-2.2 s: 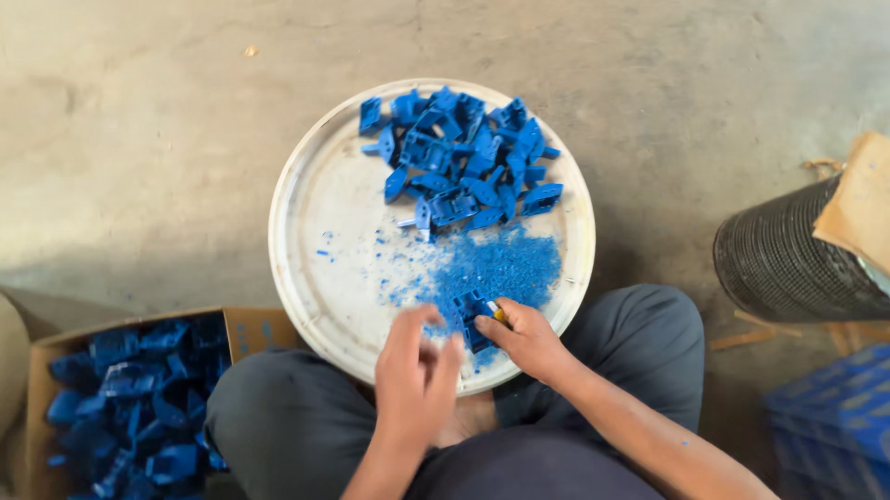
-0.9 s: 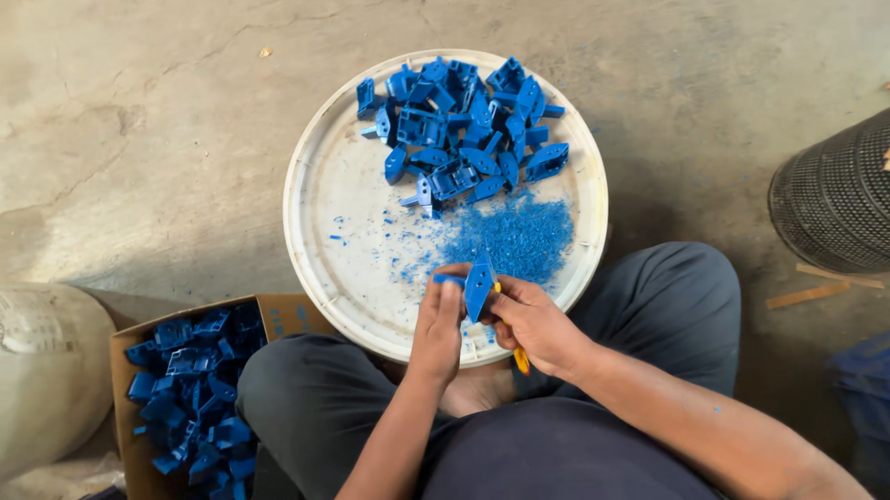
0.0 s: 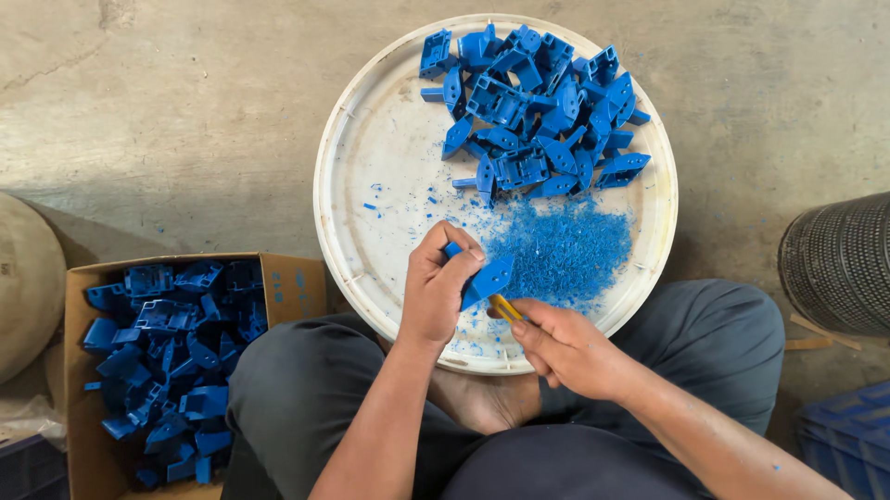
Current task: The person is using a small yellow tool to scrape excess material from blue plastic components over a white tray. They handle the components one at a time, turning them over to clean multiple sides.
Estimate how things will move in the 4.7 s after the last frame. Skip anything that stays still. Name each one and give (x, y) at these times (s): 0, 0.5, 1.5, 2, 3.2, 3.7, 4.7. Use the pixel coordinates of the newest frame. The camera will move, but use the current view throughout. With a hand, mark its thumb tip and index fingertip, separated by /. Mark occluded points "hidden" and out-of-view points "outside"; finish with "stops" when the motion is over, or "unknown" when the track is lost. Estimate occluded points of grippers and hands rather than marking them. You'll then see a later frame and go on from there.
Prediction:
small yellow scraping knife: (508, 310) (508, 312) (509, 299) (505, 302) (511, 302) (522, 283) (498, 322)
right hand: (517, 326)/(492, 315) (514, 324)/(492, 317) (515, 320)/(503, 289) (513, 323)/(504, 293) (521, 322)/(511, 308) (530, 301)/(511, 292) (509, 339)/(498, 325)

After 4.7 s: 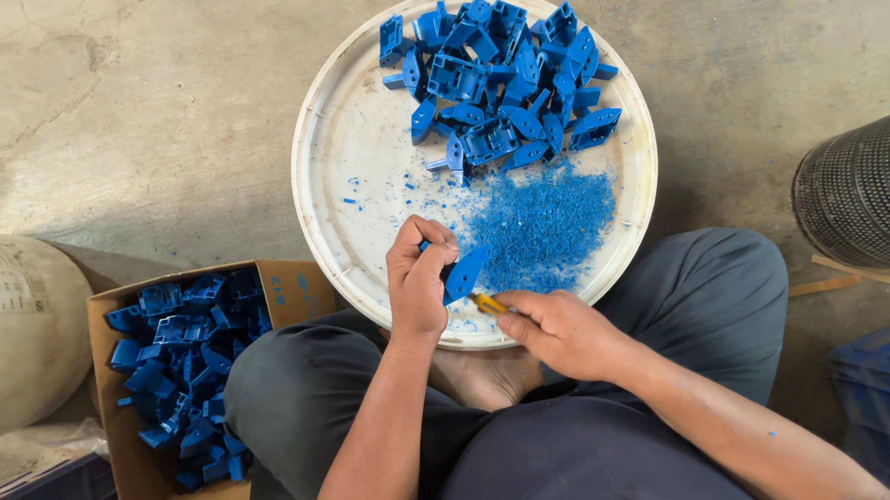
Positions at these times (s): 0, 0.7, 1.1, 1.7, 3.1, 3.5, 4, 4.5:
blue plastic component: (462, 274) (464, 271) (456, 261) (494, 264) (485, 283) (487, 279) (484, 269) (483, 280)
small yellow scraping knife: (489, 303) (491, 303) (502, 282) (538, 252) (512, 289) (514, 281) (513, 266) (522, 285)
left hand: (448, 251)/(440, 254) (450, 247)/(442, 246) (439, 240)/(435, 239) (517, 308)/(498, 240) (522, 313)/(508, 265) (525, 304)/(507, 262) (525, 289)/(498, 245) (515, 307)/(500, 256)
right hand: (500, 319)/(492, 306) (501, 321)/(490, 299) (507, 302)/(506, 290) (537, 273)/(531, 248) (524, 300)/(524, 279) (529, 295)/(524, 272) (527, 278)/(522, 259) (528, 294)/(524, 278)

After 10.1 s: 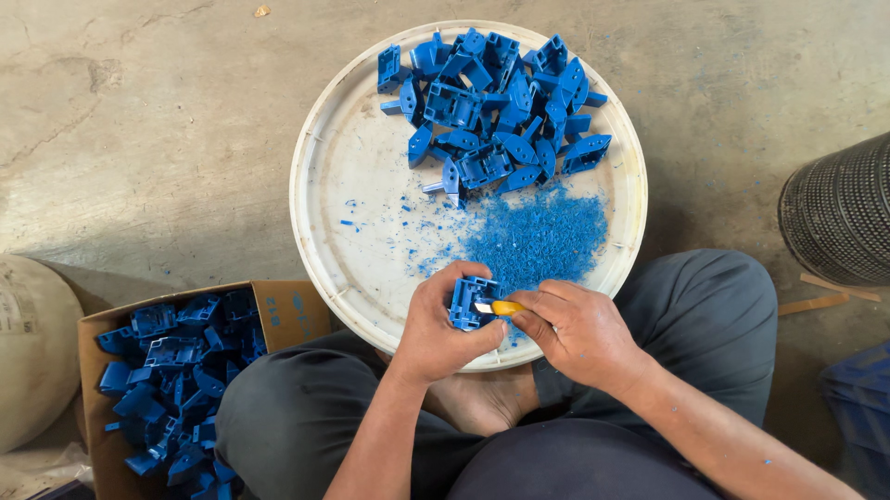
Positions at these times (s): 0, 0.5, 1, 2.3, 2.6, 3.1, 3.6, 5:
right hand: (515, 318)/(512, 300) (514, 308)/(513, 291) (518, 305)/(518, 301) (509, 313)/(505, 284) (515, 308)/(505, 285) (514, 299)/(521, 313) (518, 308)/(520, 309) (515, 313)/(510, 290)

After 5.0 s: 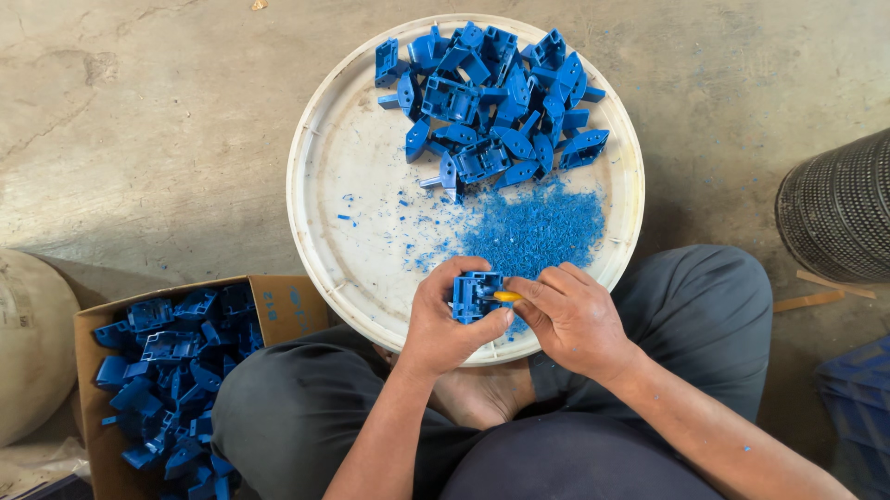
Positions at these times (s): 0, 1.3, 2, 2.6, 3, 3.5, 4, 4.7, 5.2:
blue plastic component: (477, 296) (476, 301) (481, 308) (477, 304) (481, 311) (478, 311) (459, 317) (513, 308) (531, 283)
small yellow scraping knife: (506, 296) (510, 306) (509, 314) (508, 311) (504, 319) (504, 316) (551, 279) (563, 277) (565, 293)
left hand: (508, 316)/(493, 277) (499, 330)/(493, 285) (505, 335)/(501, 291) (507, 327)/(492, 282) (507, 337)/(500, 294) (505, 339)/(498, 295) (492, 340)/(462, 286) (529, 329)/(518, 273) (523, 301)/(527, 243)
right hand: (515, 306)/(510, 283) (517, 314)/(512, 298) (510, 327)/(511, 302) (518, 316)/(510, 307) (511, 326)/(507, 316) (512, 323)/(512, 311) (564, 283)/(539, 293) (558, 296)/(542, 287) (542, 327)/(537, 257)

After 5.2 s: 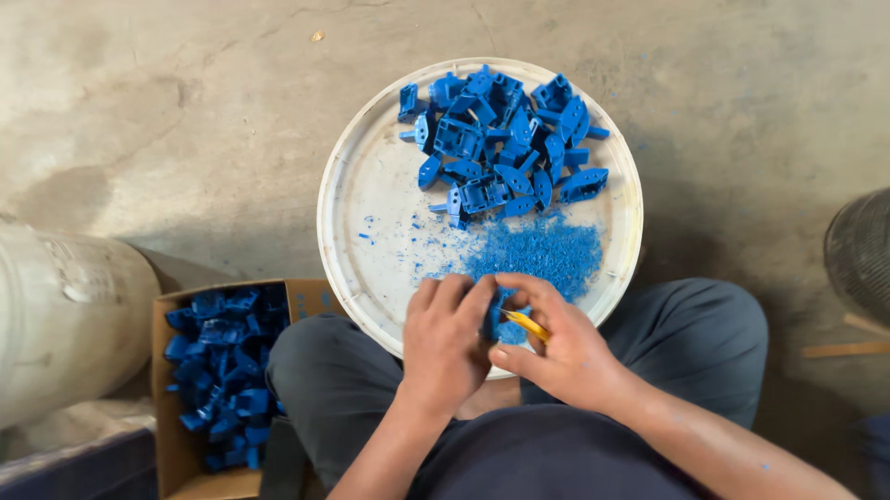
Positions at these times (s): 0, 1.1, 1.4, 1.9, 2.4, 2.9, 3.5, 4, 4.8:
blue plastic component: (498, 314) (472, 299) (465, 302) (455, 304) (465, 297) (488, 323) (490, 322) (479, 318) (328, 320)
small yellow scraping knife: (530, 326) (517, 306) (524, 307) (522, 307) (519, 307) (535, 312) (535, 320) (542, 314) (589, 280)
left hand: (491, 330)/(493, 278) (484, 292)/(479, 274) (477, 295)/(463, 278) (468, 292)/(452, 279) (467, 285)/(462, 276) (473, 281)/(490, 291) (477, 281)/(491, 296) (461, 284)/(481, 289) (314, 305)/(320, 298)
right hand: (505, 356)/(509, 289) (521, 318)/(510, 296) (524, 304)/(523, 306) (508, 326)/(515, 328) (517, 309)/(516, 298) (498, 330)/(537, 317) (499, 330)/(536, 325) (504, 335)/(520, 308) (563, 276)/(559, 263)

